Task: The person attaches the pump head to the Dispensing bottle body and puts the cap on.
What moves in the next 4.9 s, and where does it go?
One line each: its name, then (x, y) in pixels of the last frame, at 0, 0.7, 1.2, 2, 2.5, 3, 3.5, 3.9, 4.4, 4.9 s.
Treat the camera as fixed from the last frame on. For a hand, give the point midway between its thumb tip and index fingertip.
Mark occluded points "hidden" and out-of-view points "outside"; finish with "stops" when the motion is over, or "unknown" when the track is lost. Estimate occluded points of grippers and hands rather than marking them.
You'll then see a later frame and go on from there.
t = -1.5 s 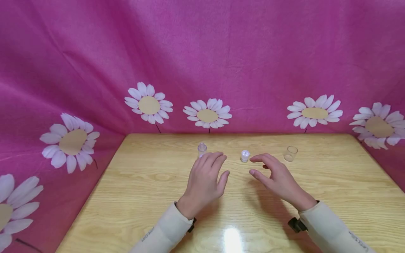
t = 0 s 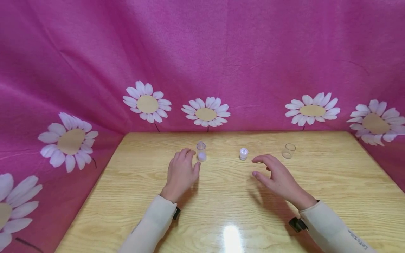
clear plastic bottle body: (201, 151) (201, 151) (201, 151) (201, 149) (201, 149) (200, 150) (198, 149) (204, 151) (207, 151) (210, 154)
left hand: (200, 157) (198, 152) (203, 151) (205, 149) (206, 149) (204, 151) (203, 150) (208, 152) (211, 152) (214, 154)

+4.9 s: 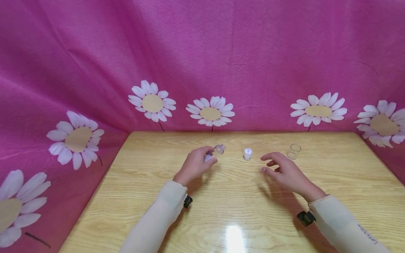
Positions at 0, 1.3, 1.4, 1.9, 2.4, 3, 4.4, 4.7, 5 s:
clear plastic bottle body: (215, 153) (222, 158) (222, 158) (223, 159) (226, 158) (226, 160) (222, 159) stops
left hand: (218, 154) (224, 158) (224, 158) (225, 159) (228, 159) (228, 160) (224, 159) stops
right hand: (261, 163) (265, 154) (265, 154) (258, 151) (253, 150) (248, 150) stops

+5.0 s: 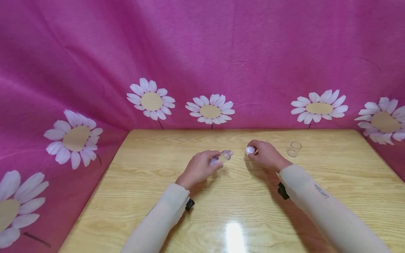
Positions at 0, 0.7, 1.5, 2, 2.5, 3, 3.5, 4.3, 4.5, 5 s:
white pump head: (251, 151) (253, 151) (255, 152) (255, 153) (254, 153) (253, 154) (246, 155) stops
right hand: (249, 151) (251, 151) (252, 152) (253, 152) (252, 152) (251, 153) (244, 155) stops

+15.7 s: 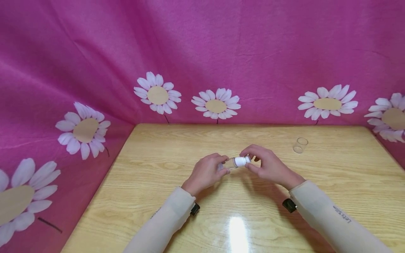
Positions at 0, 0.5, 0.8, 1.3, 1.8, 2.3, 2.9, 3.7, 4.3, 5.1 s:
clear plastic bottle body: (229, 164) (229, 164) (229, 165) (227, 163) (228, 164) (229, 164) (229, 163) (228, 164) (230, 162) (230, 155)
white pump head: (241, 162) (241, 162) (240, 164) (240, 160) (240, 162) (241, 162) (241, 161) (240, 162) (242, 157) (239, 148)
left hand: (231, 164) (231, 163) (231, 164) (230, 163) (231, 163) (231, 163) (231, 163) (230, 164) (234, 162) (234, 154)

